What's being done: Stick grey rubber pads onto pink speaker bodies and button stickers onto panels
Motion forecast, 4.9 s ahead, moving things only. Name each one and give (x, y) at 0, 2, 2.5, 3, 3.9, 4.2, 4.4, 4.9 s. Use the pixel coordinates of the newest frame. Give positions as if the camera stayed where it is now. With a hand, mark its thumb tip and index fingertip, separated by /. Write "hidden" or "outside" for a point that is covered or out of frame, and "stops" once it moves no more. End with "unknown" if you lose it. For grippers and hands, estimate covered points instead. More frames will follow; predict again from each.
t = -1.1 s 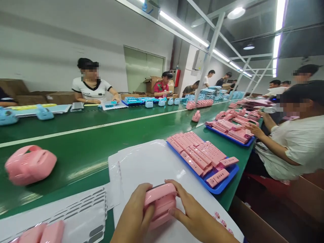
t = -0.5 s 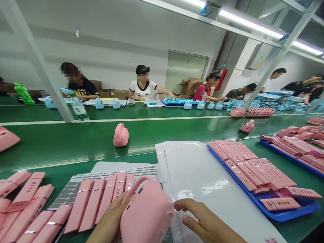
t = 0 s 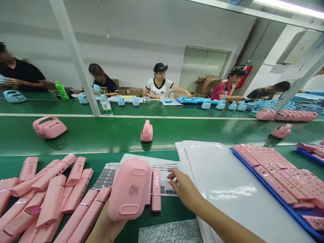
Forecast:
pink speaker body: hidden hidden (138, 205) (154, 214) stops
right hand: (172, 182)/(166, 174) (177, 189)/(172, 171) (175, 195)/(170, 177) (182, 196)/(181, 170) (179, 198)/(179, 172) (178, 198)/(178, 172) (178, 197)/(179, 173) (180, 198)/(177, 176)

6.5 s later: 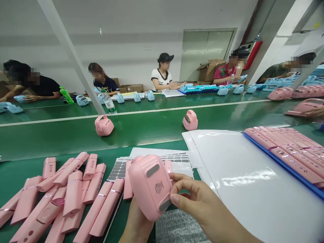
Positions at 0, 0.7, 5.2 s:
pink speaker body: (150, 186) (152, 187) (205, 124)
pink speaker body: (190, 121) (190, 121) (169, 206)
left hand: (154, 180)/(159, 171) (159, 184)/(158, 170) (165, 183)/(167, 191)
right hand: (168, 195)/(172, 200) (168, 194)/(172, 200) (203, 179)/(204, 163)

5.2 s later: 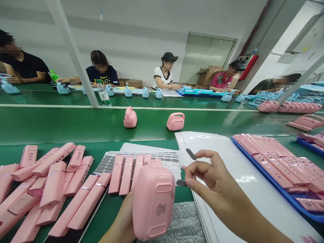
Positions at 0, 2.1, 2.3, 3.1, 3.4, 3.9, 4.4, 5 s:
pink speaker body: (153, 201) hidden (143, 199) (146, 193) (146, 194) (155, 207) (142, 200) (136, 120)
grey rubber pad: (181, 183) hidden (146, 185) (151, 179) (151, 180) (164, 193) (151, 181) hidden
grey rubber pad: (191, 154) (176, 192) (169, 217) (155, 218) (155, 218) (158, 241) (131, 226) hidden
right hand: (189, 178)/(192, 163) (181, 190)/(178, 191) (174, 205)/(176, 211) (161, 209)/(162, 217) (161, 212)/(163, 217) (177, 192)/(177, 171) (181, 178)/(173, 180) (163, 181)/(158, 182)

